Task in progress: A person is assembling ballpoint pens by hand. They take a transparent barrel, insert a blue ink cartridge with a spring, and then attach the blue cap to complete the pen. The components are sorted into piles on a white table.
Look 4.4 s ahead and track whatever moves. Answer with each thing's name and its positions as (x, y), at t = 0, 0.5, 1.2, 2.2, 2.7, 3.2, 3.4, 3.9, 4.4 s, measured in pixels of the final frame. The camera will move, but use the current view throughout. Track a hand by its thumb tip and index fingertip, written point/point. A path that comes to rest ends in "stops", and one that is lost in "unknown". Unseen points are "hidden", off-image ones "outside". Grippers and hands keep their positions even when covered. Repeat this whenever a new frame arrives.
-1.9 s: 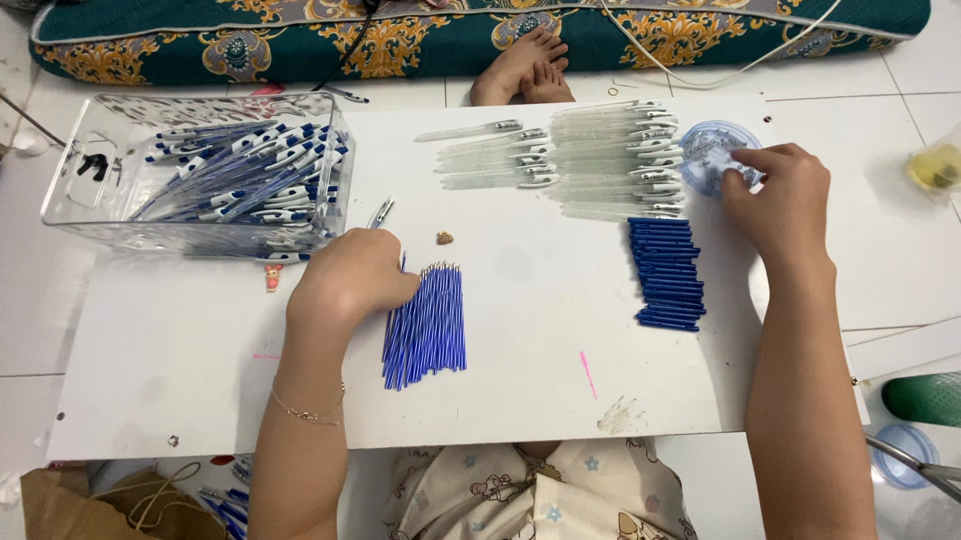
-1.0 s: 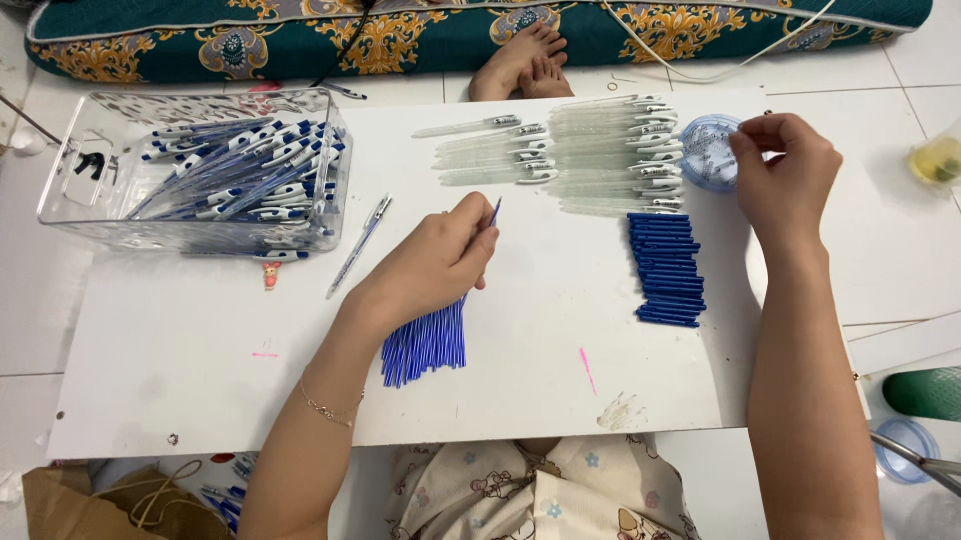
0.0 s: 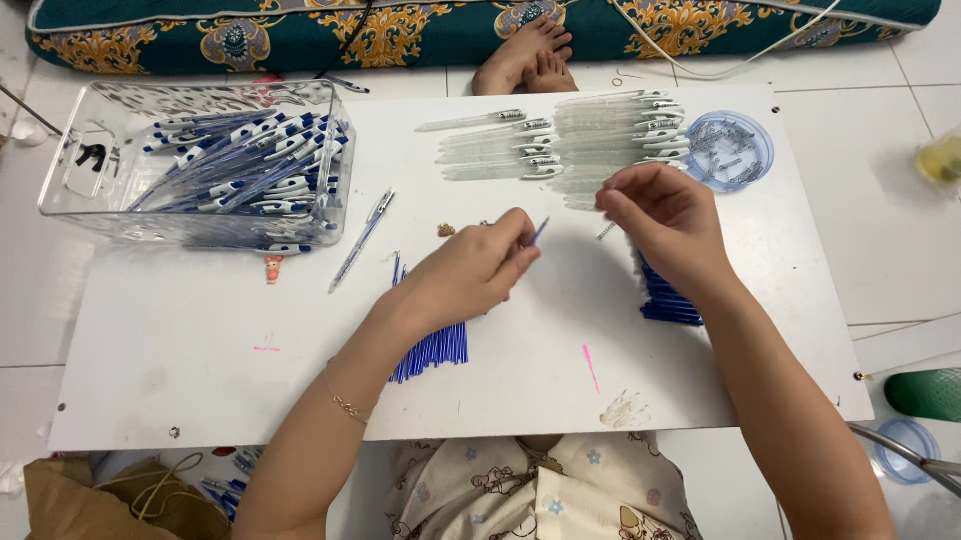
blue ink cartridge: (532, 239) (548, 250) (536, 231) (614, 186) (606, 196) hidden hidden hidden hidden
clear pen barrel with white clip: (503, 174) (503, 174) (503, 174) (492, 194) (509, 201) (496, 167) (513, 178) (520, 191) (531, 209)
dark blue pen cap: hidden hidden hidden hidden hidden (669, 314) (660, 315) (649, 285) (657, 224)
small metal spring: (604, 192) (564, 235) (545, 268) (571, 181) hidden hidden hidden hidden hidden
left hand: (527, 253)/(529, 251) (549, 262)/(544, 262) (543, 222)/(532, 230) (483, 196)/(481, 196) (503, 203)/(499, 202) (489, 191)/(503, 168) (502, 198)/(517, 175) (513, 205)/(529, 182) (513, 201)/(529, 208)
right hand: (603, 198)/(604, 181) (584, 217)/(576, 210) (551, 283)/(544, 225) (639, 185)/(628, 182) (631, 189)/(620, 188) (681, 323)/(674, 326) (679, 324)/(669, 333) (661, 296)/(650, 296) (661, 229)/(685, 227)

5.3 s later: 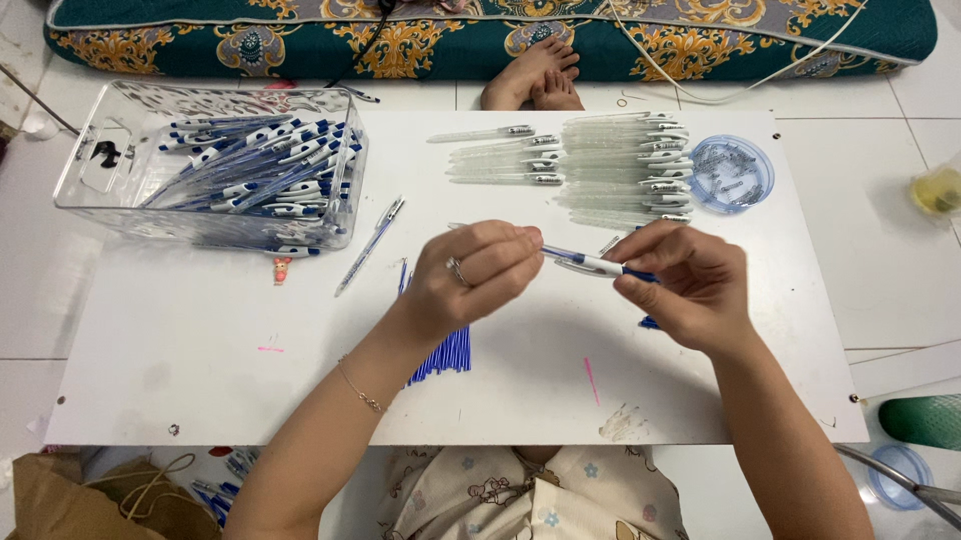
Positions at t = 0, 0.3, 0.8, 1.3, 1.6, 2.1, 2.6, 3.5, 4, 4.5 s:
clear pen barrel with white clip: (542, 249) (529, 228) (545, 245) (544, 250) (547, 249) (549, 250) (299, 99) hidden hidden hidden
dark blue pen cap: (637, 273) (629, 243) (627, 261) (628, 263) (626, 262) (626, 263) hidden hidden hidden hidden
small metal spring: (610, 245) (610, 245) (610, 245) (610, 245) (610, 245) (610, 245) (610, 245) hidden hidden (510, 283)
left hand: (552, 245)/(546, 261) (531, 228)/(529, 239) (547, 239)/(547, 254) (547, 241)/(544, 261) (550, 240)/(544, 260) (550, 240)/(540, 262) (284, 131)/(288, 99) (460, 280)/(442, 300) (483, 319)/(487, 309) (483, 320)/(491, 312)
right hand: (613, 278)/(631, 268) (650, 254)/(650, 245) (631, 251)/(628, 256) (633, 261)/(633, 263) (632, 261)/(649, 247) (633, 257)/(648, 256) (623, 248)/(629, 239) (612, 256)/(606, 252) (556, 279)/(539, 283) (531, 278)/(514, 280)

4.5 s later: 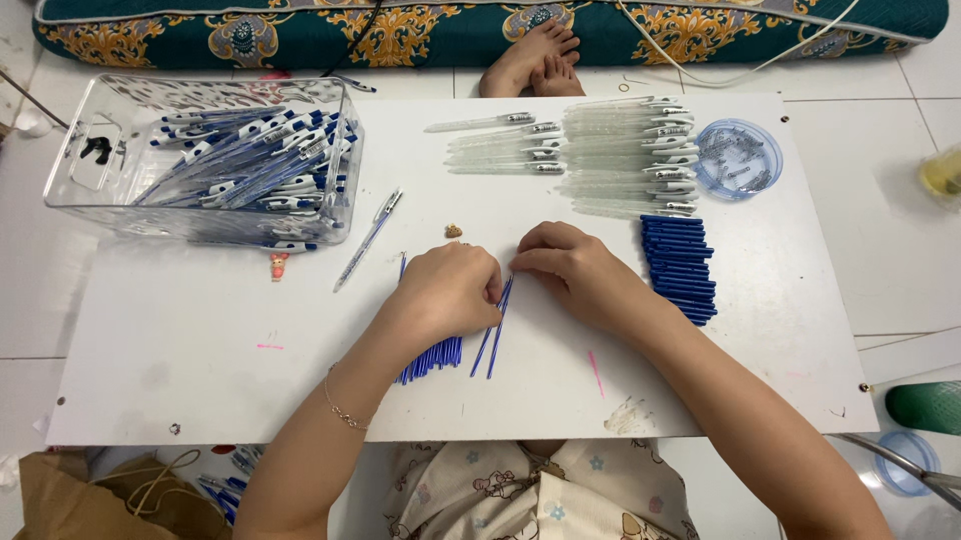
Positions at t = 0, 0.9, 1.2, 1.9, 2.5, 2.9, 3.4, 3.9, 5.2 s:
blue ink cartridge: (499, 328) (521, 325) (510, 302) (509, 243) (512, 244) (526, 255) (533, 260) (543, 304) hidden
clear pen barrel with white clip: hidden hidden hidden (629, 191) (757, 102) (657, 185) (664, 182) (604, 223) (550, 251)
small metal spring: (512, 272) (550, 277) (551, 259) (551, 212) (554, 216) (568, 234) (573, 240) hidden hidden
left hand: (486, 309)/(493, 301) (537, 304)/(529, 306) (536, 287)/(540, 285) (542, 224)/(547, 247) (535, 232)/(542, 257) (549, 248)/(554, 272) (557, 252)/(557, 278) (554, 269)/(604, 237) (558, 251)/(583, 236)
right hand: (534, 267)/(516, 269) (558, 268)/(560, 273) (557, 275)/(553, 277) (672, 194)/(672, 182) (710, 161)/(705, 139) (608, 215)/(596, 192) (617, 213)/(608, 193) (585, 254)/(567, 252) (644, 287)/(634, 289)

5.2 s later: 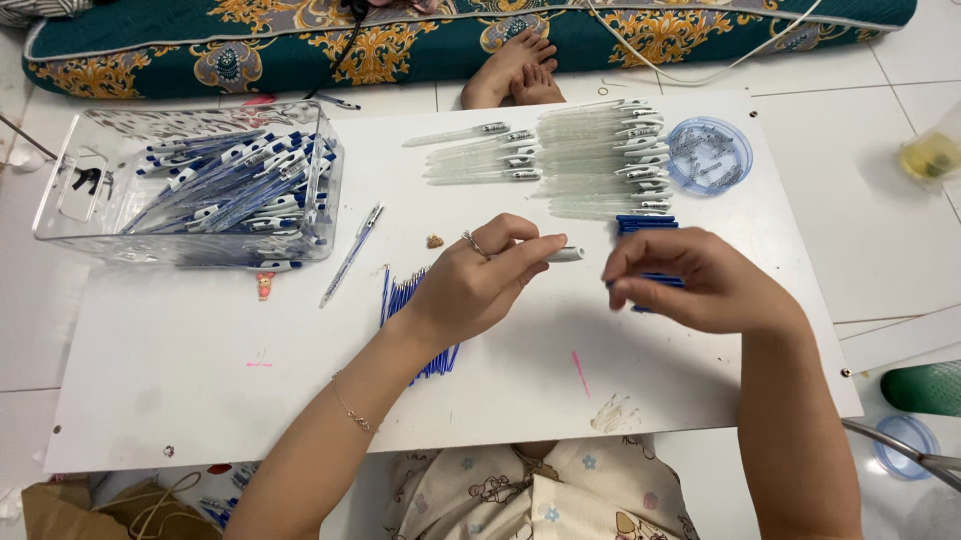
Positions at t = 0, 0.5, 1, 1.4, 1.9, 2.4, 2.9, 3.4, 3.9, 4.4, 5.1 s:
blue ink cartridge: (457, 342) (457, 342) (457, 342) (457, 342) (457, 342) (457, 342) (483, 312) (501, 292) (537, 302) (526, 284) (491, 227)
clear pen barrel with white clip: (529, 256) (528, 256) (533, 260) (521, 247) (388, 198) (233, 166) hidden hidden hidden hidden hidden
dark blue pen cap: (616, 283) (619, 252) (605, 252) (589, 239) hidden hidden hidden hidden hidden hidden hidden
small metal spring: hidden hidden hidden hidden hidden hidden hidden hidden (700, 148) (633, 197) (543, 262)
left hand: (537, 256)/(559, 240) (550, 257)/(555, 242) (556, 262)/(564, 257) (541, 247)/(543, 240) (451, 200)/(463, 174) (259, 159)/(256, 139) (482, 296)/(457, 307) (494, 299)/(481, 303) (510, 286)/(536, 267) (540, 260)/(547, 256) (500, 226)/(507, 217)
right hand: (623, 287)/(613, 289) (593, 248)/(589, 245) (604, 255)/(580, 203) (601, 235)/(594, 233) (589, 232)/(595, 203) (570, 254)/(559, 250) (655, 195)/(646, 186) (724, 174)/(711, 162) (709, 150)/(694, 139) (625, 200)/(624, 190) (555, 276)/(545, 264)

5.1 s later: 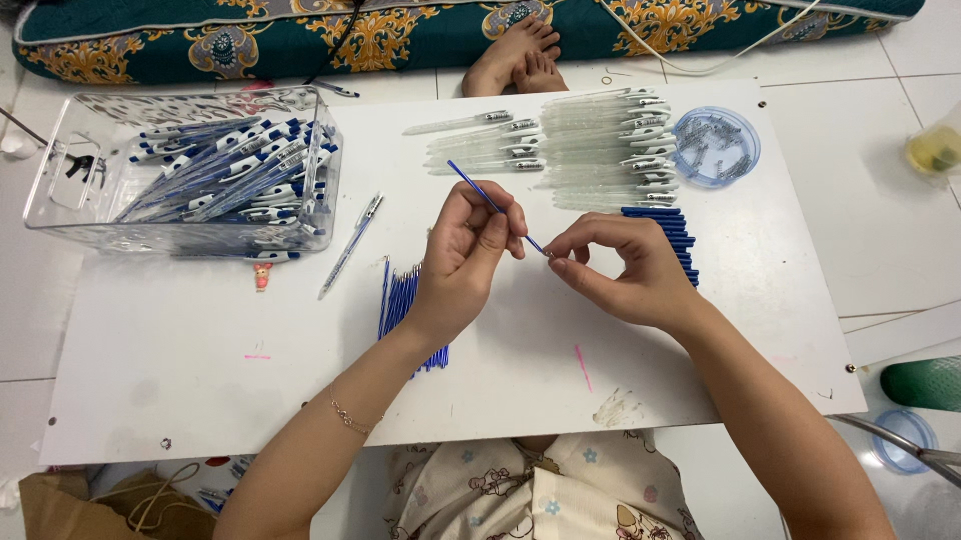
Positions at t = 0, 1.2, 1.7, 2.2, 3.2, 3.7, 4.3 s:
blue ink cartridge: (495, 207) (648, 169) (649, 169) (658, 170) (681, 173) (654, 199) (647, 223)
clear pen barrel with white clip: hidden hidden (477, 177) (483, 194) (526, 279) (505, 332) (534, 236)
small metal spring: (544, 252) (600, 217) (598, 216) (559, 267) (480, 369) (523, 322) (580, 258)
left hand: (500, 214)/(508, 205) (502, 139)/(484, 105) (502, 185)/(496, 144) (514, 201)/(502, 200) (540, 325)/(537, 282) (520, 347)/(517, 331) (574, 256)/(570, 245)
right hand: (556, 266)/(546, 253) (609, 199)/(599, 188) (610, 198)/(600, 187) (617, 192)/(616, 174) (641, 187)/(641, 176) (615, 220)/(615, 208) (585, 252)/(592, 240)

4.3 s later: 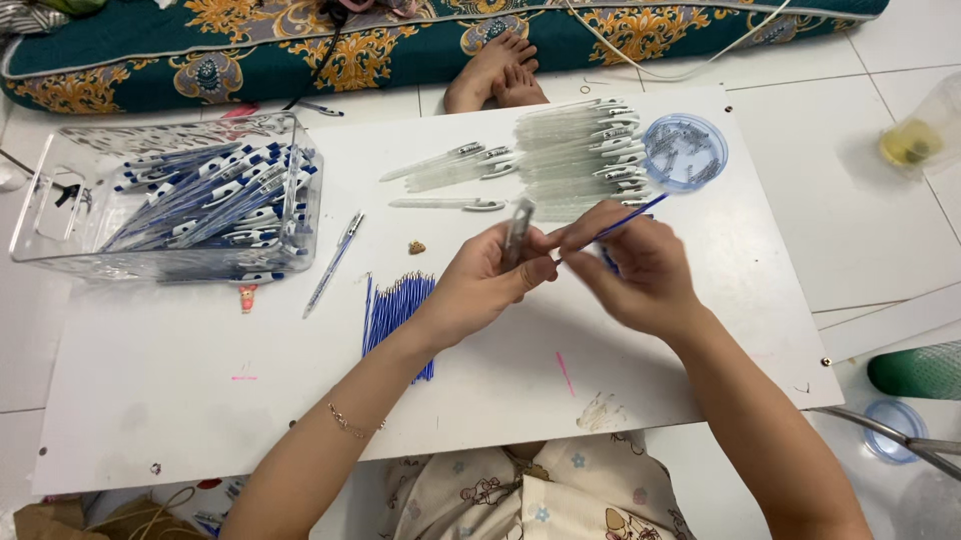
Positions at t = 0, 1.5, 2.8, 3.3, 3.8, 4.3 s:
clear pen barrel with white clip: (515, 243) (509, 268) (513, 260) (519, 267) (515, 266) (363, 162)
dark blue pen cap: hidden (643, 301) (579, 254) (587, 262) (573, 262) hidden
left hand: (554, 261)/(551, 250) (507, 248)/(544, 252) (535, 255)/(533, 243) (536, 264)/(537, 258) (537, 265)/(537, 249) (361, 152)/(376, 147)
right hand: (562, 256)/(568, 245) (646, 306)/(640, 309) (581, 247)/(574, 256) (558, 274)/(562, 244) (563, 266)/(568, 253) (561, 259)/(564, 206)

